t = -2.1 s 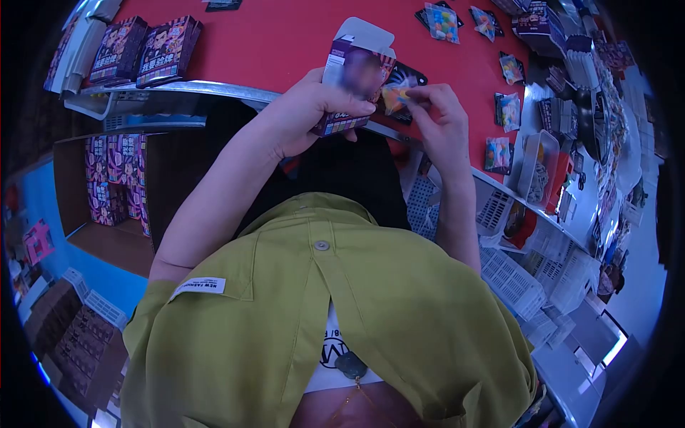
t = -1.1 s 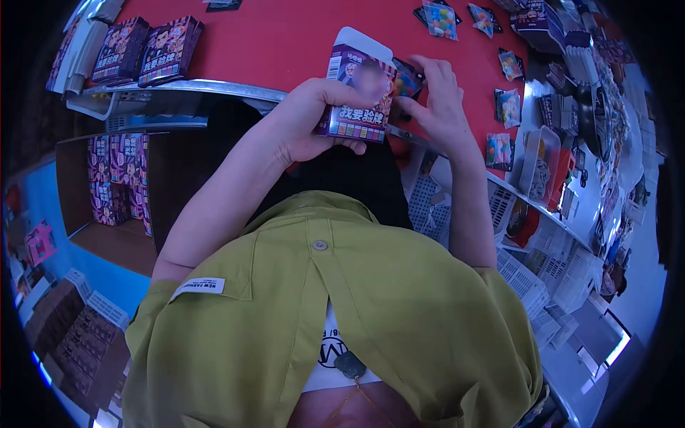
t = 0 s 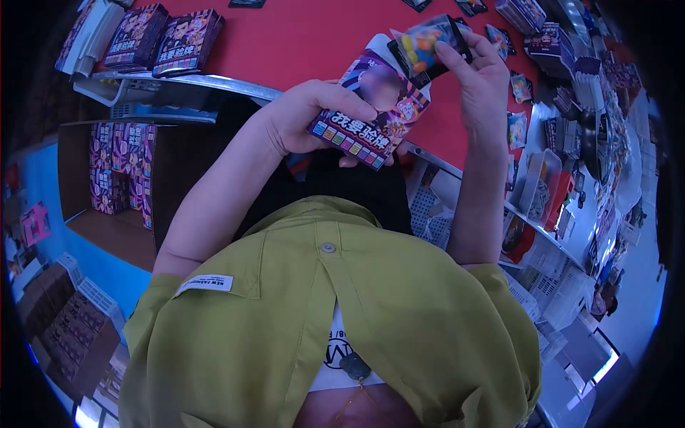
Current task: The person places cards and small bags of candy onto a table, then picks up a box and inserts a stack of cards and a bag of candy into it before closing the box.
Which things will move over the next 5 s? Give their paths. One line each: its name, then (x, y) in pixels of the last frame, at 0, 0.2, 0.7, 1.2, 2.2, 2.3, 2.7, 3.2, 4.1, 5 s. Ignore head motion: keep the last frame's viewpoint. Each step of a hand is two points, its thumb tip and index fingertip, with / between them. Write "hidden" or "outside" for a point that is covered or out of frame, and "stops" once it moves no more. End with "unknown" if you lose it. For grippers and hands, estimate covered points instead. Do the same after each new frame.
purple printed card box: (371, 107) (369, 87) (390, 80) (394, 87) (374, 101) (376, 103) (231, 29) (200, 21) (183, 31) (183, 31)
black cards with candy bag: (430, 49) (415, 45) hidden hidden hidden hidden hidden hidden hidden hidden
purple printed card box: hidden hidden hidden hidden hidden hidden hidden hidden (536, 1) (371, 105)
left hand: (371, 107)/(399, 110) (363, 104)/(394, 94) (375, 76)/(384, 49) (387, 60)/(401, 53) (380, 86)/(386, 77) (376, 97)/(383, 87) (276, 40)/outside (213, 29)/(210, 5) outside (377, 87)/(382, 79)
right hand: (439, 44)/(447, 31) (424, 55)/(426, 37) (405, 86)/(405, 73) (430, 91)/(436, 67) (411, 107)/(411, 91) (411, 114)/(410, 99) (297, 40)/(290, 12) (508, 42)/(515, 32) (542, 18)/(540, 13) (417, 53)/(419, 30)

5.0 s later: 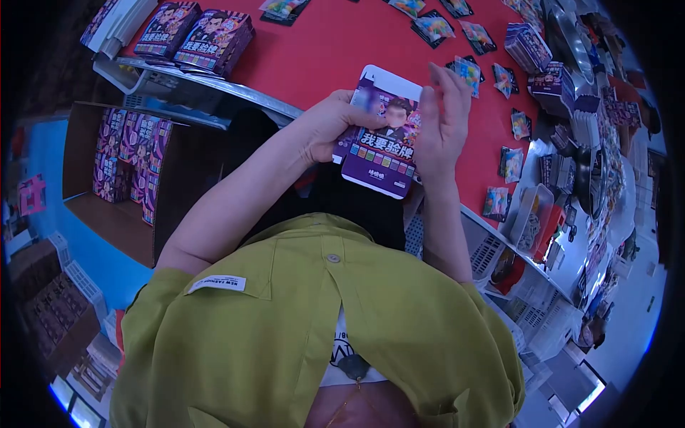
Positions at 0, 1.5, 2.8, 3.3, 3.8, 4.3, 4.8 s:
purple printed card box: (383, 133) (396, 114) (411, 115) (387, 87) (367, 80) (362, 83) (363, 96)
black cards with candy bag: (467, 74) (467, 74) (467, 74) (466, 75) (401, 106) (407, 115) (403, 133)
left hand: (391, 117)/(395, 110) (381, 92)/(399, 89) (381, 106)/(363, 75) (399, 86)/(409, 83) (378, 87)/(387, 78) (378, 96)/(385, 86) (376, 108)/(389, 99)
right hand: (429, 90)/(434, 69) (425, 121)/(430, 101) (429, 130)/(438, 119) (465, 83)/(478, 71) (398, 117)/(414, 85) (411, 115)/(433, 105) (398, 115)/(416, 96)

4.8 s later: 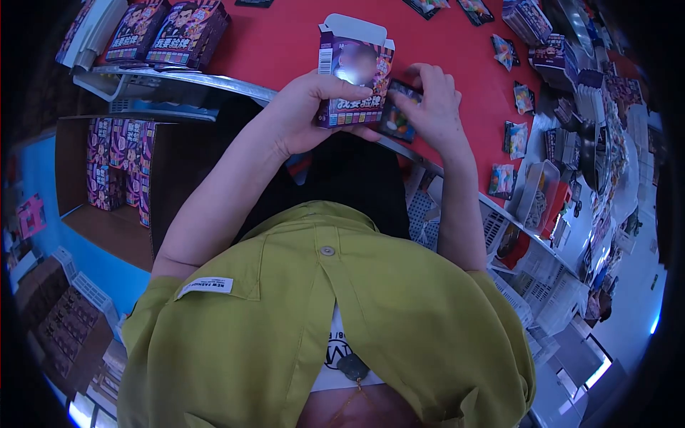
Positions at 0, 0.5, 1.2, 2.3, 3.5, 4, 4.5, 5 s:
purple printed card box: (353, 75) (334, 67) (376, 112) (397, 85) (397, 86) (280, 60) (235, 42) (192, 38)
black cards with candy bag: (400, 110) (405, 115) (418, 53) (401, 86) hidden hidden hidden hidden
left hand: (368, 88)/(383, 76) (343, 73)/(355, 63) (373, 122)/(399, 114) (379, 64)/(402, 57) (401, 74)/(402, 65) (344, 56)/(357, 29) (299, 48)/(301, 25) (284, 24)/outside
right hand: (394, 92)/(412, 71) (403, 108)/(420, 90) (421, 53)/(430, 25) (428, 100)/(444, 74) (418, 91)/(421, 68) (362, 44)/(353, 35) (521, 25)/(534, 17) (534, 26)/(532, 23)

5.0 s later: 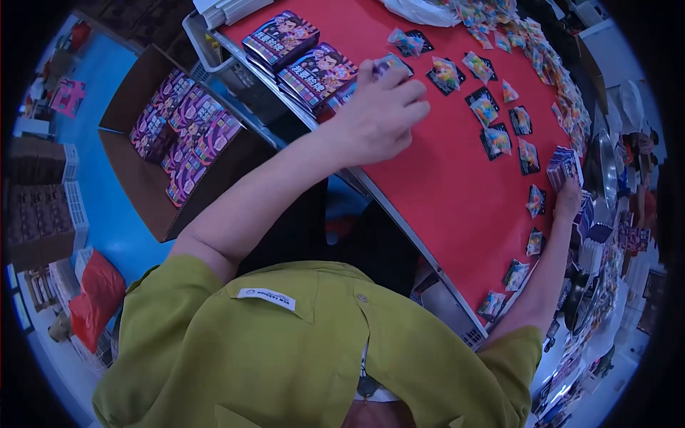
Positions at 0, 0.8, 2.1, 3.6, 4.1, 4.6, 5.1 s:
purple printed card box: (342, 98) (317, 70) stops
purple printed card box: (569, 168) (438, 182) (460, 215) (428, 221) (431, 224) (431, 222) (437, 176)
left hand: (404, 129)/(419, 114) (442, 159)/(471, 177) (443, 194)/(459, 186) (428, 207)/(444, 201) (438, 213)/(445, 206) (435, 213)/(446, 202) (439, 161)/(450, 164)
right hand: (569, 181)/(568, 179) (409, 228)/(421, 211) (459, 226)/(478, 208) (450, 222)/(456, 211) (448, 228)/(454, 213) (444, 227)/(449, 215) (451, 218)/(465, 197)

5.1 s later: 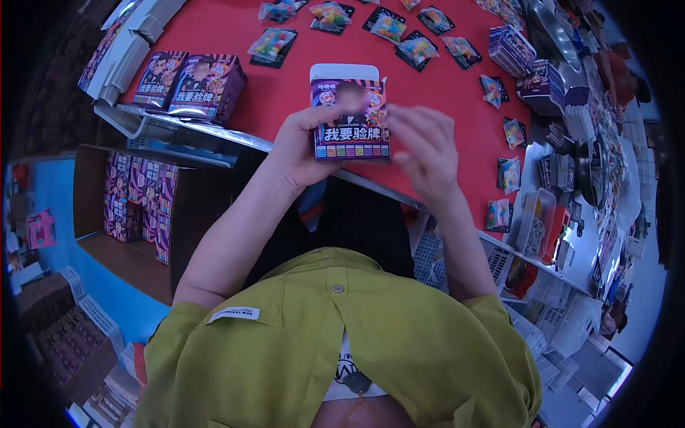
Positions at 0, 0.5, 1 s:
black cards with candy bag: (417, 49) (395, 82) (394, 108)
left hand: (339, 100)/(365, 96) (341, 103)/(357, 99) (349, 112)/(356, 106)
right hand: (390, 150)/(390, 120) (395, 83)/(407, 65) (395, 102)/(408, 79)

